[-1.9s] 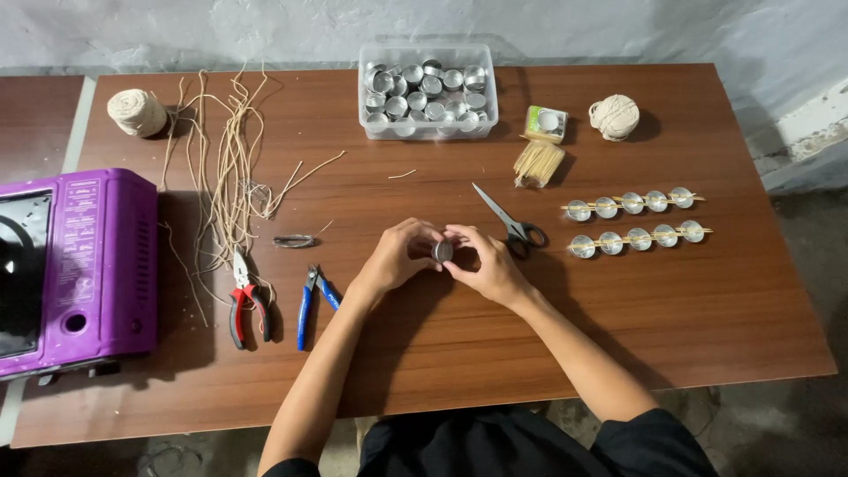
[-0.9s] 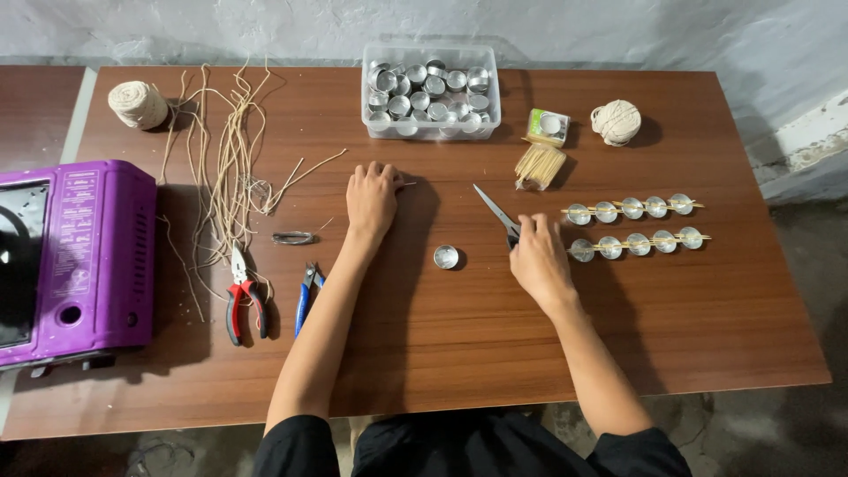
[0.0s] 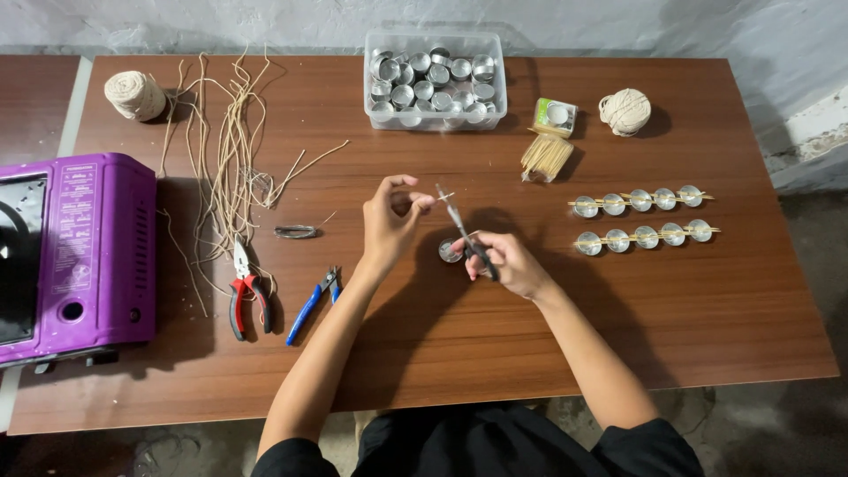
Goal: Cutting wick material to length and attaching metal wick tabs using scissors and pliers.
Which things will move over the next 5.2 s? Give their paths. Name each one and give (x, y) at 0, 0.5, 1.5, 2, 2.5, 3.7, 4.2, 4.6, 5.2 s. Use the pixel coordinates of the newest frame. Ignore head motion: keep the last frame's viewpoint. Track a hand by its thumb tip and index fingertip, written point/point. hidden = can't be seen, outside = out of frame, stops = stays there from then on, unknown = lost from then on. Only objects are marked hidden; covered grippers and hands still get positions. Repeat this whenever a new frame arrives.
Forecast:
black-handled scissors: (468, 240) (455, 239) (464, 238) (464, 239) (465, 239) (474, 236) (475, 239) (472, 245) (499, 220)
short piece of wick string: (440, 197) (443, 202) (453, 204) (456, 208) (453, 206) hidden hidden hidden (405, 202)
left hand: (431, 199)/(416, 183) (434, 203)/(420, 187) (444, 207)/(440, 198) (450, 211)/(445, 204) (451, 211)/(447, 205) (431, 196)/(430, 192) (417, 198)/(411, 195) (435, 219)/(443, 201) (402, 203)/(400, 197)
right hand: (468, 263)/(458, 251) (448, 261)/(445, 249) (463, 266)/(456, 255) (462, 265)/(456, 257) (461, 265)/(458, 259) (462, 255)/(460, 251) (483, 235)/(456, 255) (501, 244)/(459, 269) (497, 242)/(478, 228)

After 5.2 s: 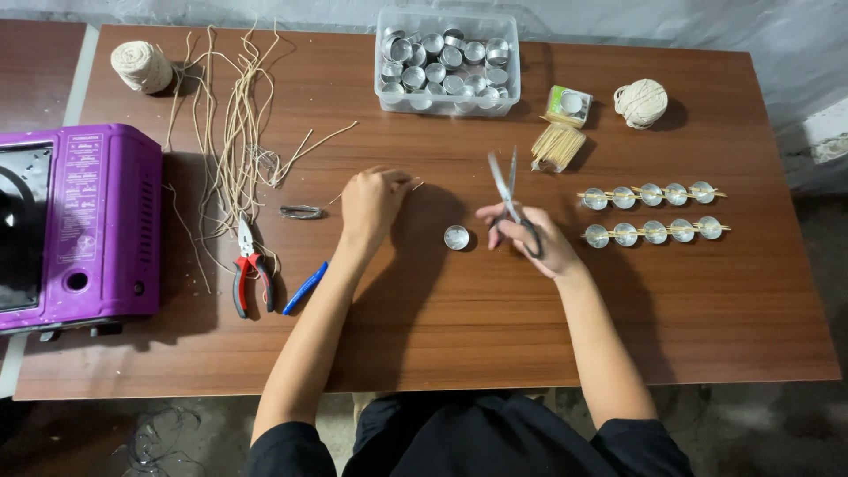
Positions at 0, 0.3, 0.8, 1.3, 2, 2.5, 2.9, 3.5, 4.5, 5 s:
small coil of thin wire: (301, 212) (301, 212) (301, 212) (318, 204) (315, 188) (330, 186) (350, 180) (365, 191) (391, 211) (385, 207)
blue-handled wire cutters: (310, 284) (310, 284) (310, 284) (310, 284) (326, 289) (375, 295) (396, 294) (429, 268) (435, 239) (436, 238)
left hand: (410, 187)/(409, 180) (395, 198)/(394, 182) (298, 232)/(284, 194) (333, 214)/(321, 203) (339, 189)/(335, 167) (347, 177)/(355, 158) (360, 180)/(355, 163) (374, 191)/(370, 179) (405, 213)/(401, 201) (400, 210)/(398, 195)
right hand: (505, 229)/(486, 215) (497, 235)/(509, 199) (519, 229)/(516, 205) (483, 229)/(485, 215) (342, 307)/(324, 281) (390, 292)/(372, 281) (387, 326)/(385, 269) (437, 287)/(432, 259) (433, 258)/(429, 239) (433, 257)/(427, 249)

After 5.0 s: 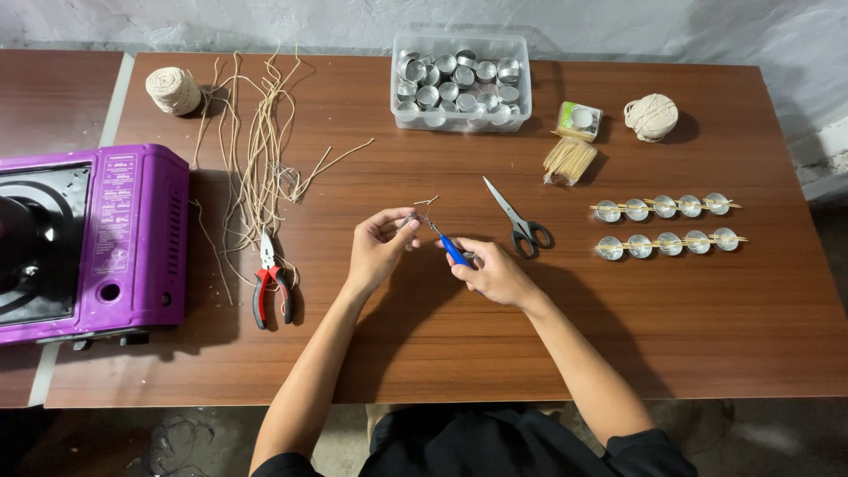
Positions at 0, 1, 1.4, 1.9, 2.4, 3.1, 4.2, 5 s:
small coil of thin wire: (403, 221) (404, 225) (406, 226) (406, 226) (405, 228) (370, 219) (362, 217) (362, 217)
blue-handled wire cutters: (453, 250) (453, 252) (453, 256) (452, 258) (452, 261) (449, 275) (388, 273) (348, 266)
left hand: (418, 224)/(415, 209) (418, 228)/(415, 212) (423, 231)/(418, 211) (423, 232)/(419, 213) (424, 231)/(420, 213) (379, 220)/(376, 213) (380, 280)/(375, 273) (344, 262)/(335, 254)
right hand: (450, 269)/(444, 262) (455, 274)/(449, 267) (453, 276)/(446, 269) (457, 280)/(444, 265) (456, 285)/(435, 262) (453, 295)/(429, 278) (431, 285)/(425, 259) (535, 211)/(533, 206)

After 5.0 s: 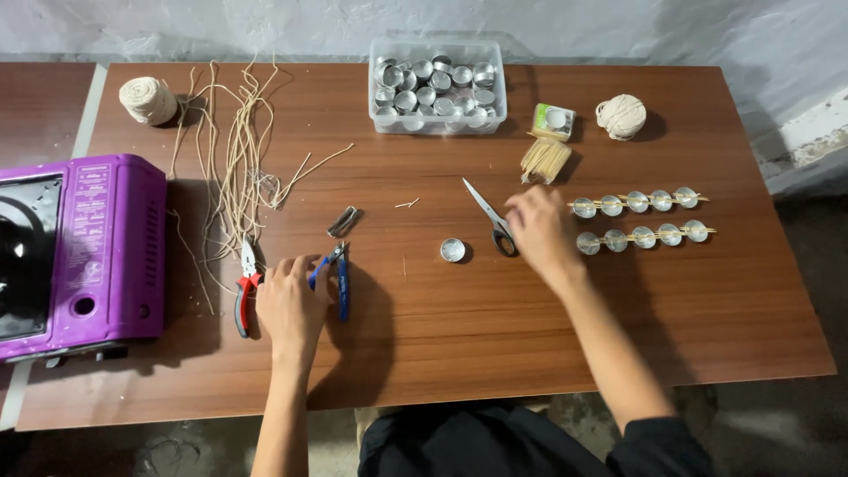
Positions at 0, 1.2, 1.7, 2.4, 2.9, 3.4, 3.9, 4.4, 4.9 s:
pair of wooden toothpicks: hidden hidden hidden hidden hidden hidden (510, 187) (471, 238) (454, 251)
left hand: (325, 268)/(315, 261) (409, 294)/(397, 279) (408, 295)/(397, 279) (407, 295)/(396, 279) (407, 296)/(395, 282) (406, 295)/(396, 280) (407, 294)/(396, 280) (430, 277)/(425, 262) (447, 260)/(447, 250)
right hand: (512, 211)/(509, 206) (525, 192)/(531, 189) (525, 189)/(524, 185) (523, 177)/(521, 180) (520, 189)/(526, 181) (520, 193)/(525, 183) (511, 191)/(516, 186) (473, 226)/(473, 221) (461, 247)/(461, 244)

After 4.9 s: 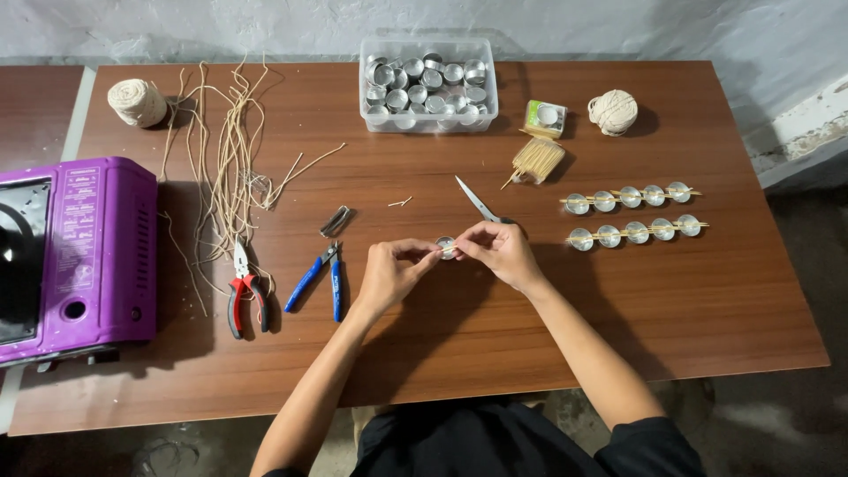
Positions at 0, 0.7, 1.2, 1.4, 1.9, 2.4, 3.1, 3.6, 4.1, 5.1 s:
pair of wooden toothpicks: (448, 248) (433, 247) (412, 251) (389, 239) (393, 238) (423, 253) (450, 232) (452, 231) (433, 245) (429, 245)
short snippet of thin wire: hidden hidden hidden hidden hidden hidden hidden hidden (414, 252) (433, 225)
left hand: (441, 257)/(441, 247) (436, 242)/(429, 235) (413, 242)/(406, 235) (385, 227)/(380, 220) (396, 230)/(383, 214) (425, 250)/(418, 240) (395, 255)/(385, 252) (395, 258)/(381, 254) (408, 238)/(416, 243) (422, 243)/(423, 245)
right hand: (455, 244)/(456, 241) (435, 259)/(434, 254) (430, 262)/(430, 252) (409, 278)/(406, 269) (418, 280)/(417, 273) (423, 257)/(419, 248) (448, 240)/(446, 238) (449, 238)/(447, 236) (437, 254)/(435, 250) (434, 250)/(429, 237)

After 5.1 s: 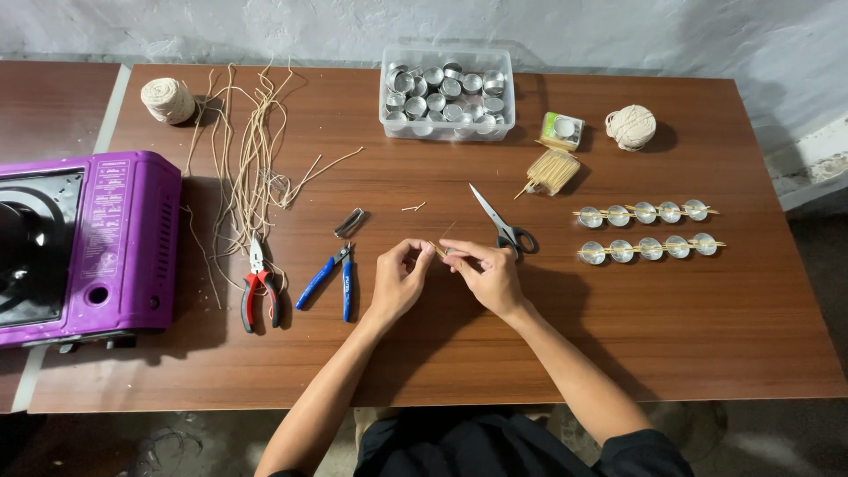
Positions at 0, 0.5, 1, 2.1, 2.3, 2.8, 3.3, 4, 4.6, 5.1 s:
short snippet of thin wire: (445, 232) hidden hidden hidden hidden (431, 285) hidden hidden hidden hidden
left hand: (433, 249)/(434, 251) (436, 249)/(434, 251) (431, 251)/(423, 248) (437, 268)/(434, 261) (436, 272)/(434, 262) (440, 272)/(438, 265) (435, 257)/(434, 251) (442, 258)/(441, 250) stops
right hand: (446, 256)/(441, 243) (447, 253)/(439, 241) (440, 264)/(433, 252) (450, 269)/(440, 261) (449, 268)/(439, 263) (450, 271)/(441, 272) (448, 260)/(440, 251) (445, 255)/(440, 250) (447, 251)/(444, 249) (453, 247)/(447, 245)

